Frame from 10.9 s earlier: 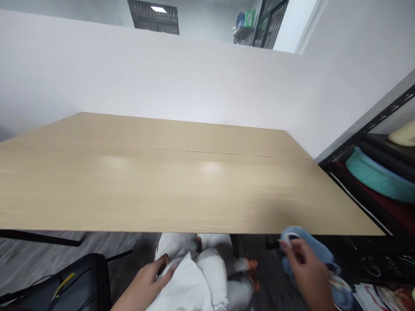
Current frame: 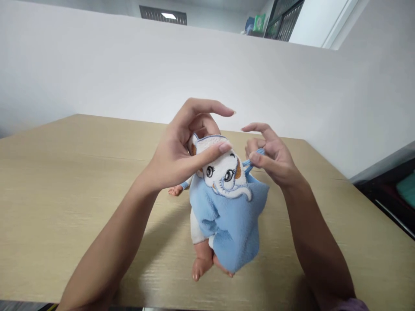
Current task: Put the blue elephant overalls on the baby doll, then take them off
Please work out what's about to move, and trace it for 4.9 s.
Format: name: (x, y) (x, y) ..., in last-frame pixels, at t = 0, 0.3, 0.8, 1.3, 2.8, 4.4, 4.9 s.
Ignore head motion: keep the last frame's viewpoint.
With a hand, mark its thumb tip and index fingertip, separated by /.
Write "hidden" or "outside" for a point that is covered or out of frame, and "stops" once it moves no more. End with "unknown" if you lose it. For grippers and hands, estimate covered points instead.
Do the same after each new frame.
blue elephant overalls: (226, 200) (225, 200) (226, 201) (235, 193) (235, 195) (239, 176) (221, 250)
left hand: (236, 148)/(230, 117) (235, 148)/(231, 116) (232, 152)/(235, 124) (227, 161)/(224, 161) (222, 167)/(220, 163) (220, 197)/(229, 171) (215, 253)/(214, 250)
right hand: (247, 156)/(244, 132) (258, 136)/(244, 135) (244, 183)/(236, 172) (252, 156)/(250, 149) (244, 217)/(221, 186) (251, 199)/(227, 167) (227, 248)/(218, 238)

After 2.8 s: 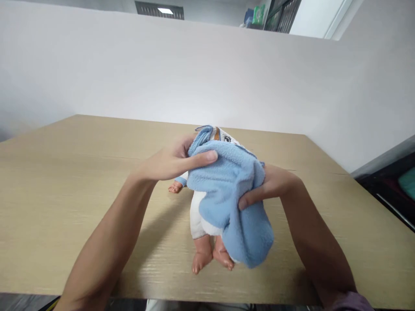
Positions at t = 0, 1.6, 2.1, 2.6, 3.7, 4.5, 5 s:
blue elephant overalls: (231, 190) (235, 172) (219, 245) (213, 238) (206, 239) (206, 218) (212, 221)
left hand: (217, 163)/(216, 159) (216, 192)/(225, 167) (213, 247)/(212, 244) (202, 243)/(202, 228) (195, 246)/(193, 233) (190, 223)/(191, 209) (188, 218)/(190, 205)
right hand: (240, 212)/(219, 182) (246, 193)/(223, 162) (224, 242)/(216, 233) (220, 236)/(217, 217) (211, 236)/(210, 223) (213, 224)/(207, 208) (226, 225)/(223, 204)

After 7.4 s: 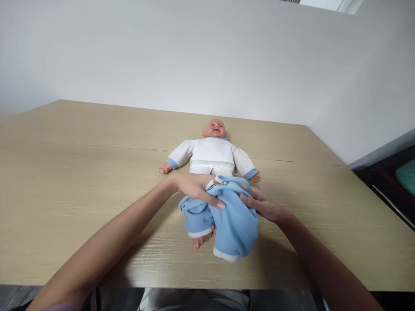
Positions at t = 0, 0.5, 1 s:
blue elephant overalls: (222, 214) (221, 206) (219, 201)
left hand: (225, 214)/(229, 210) (212, 224)/(242, 194) (224, 201)/(237, 190)
right hand: (241, 200)/(234, 202) (240, 189)/(232, 192) unknown

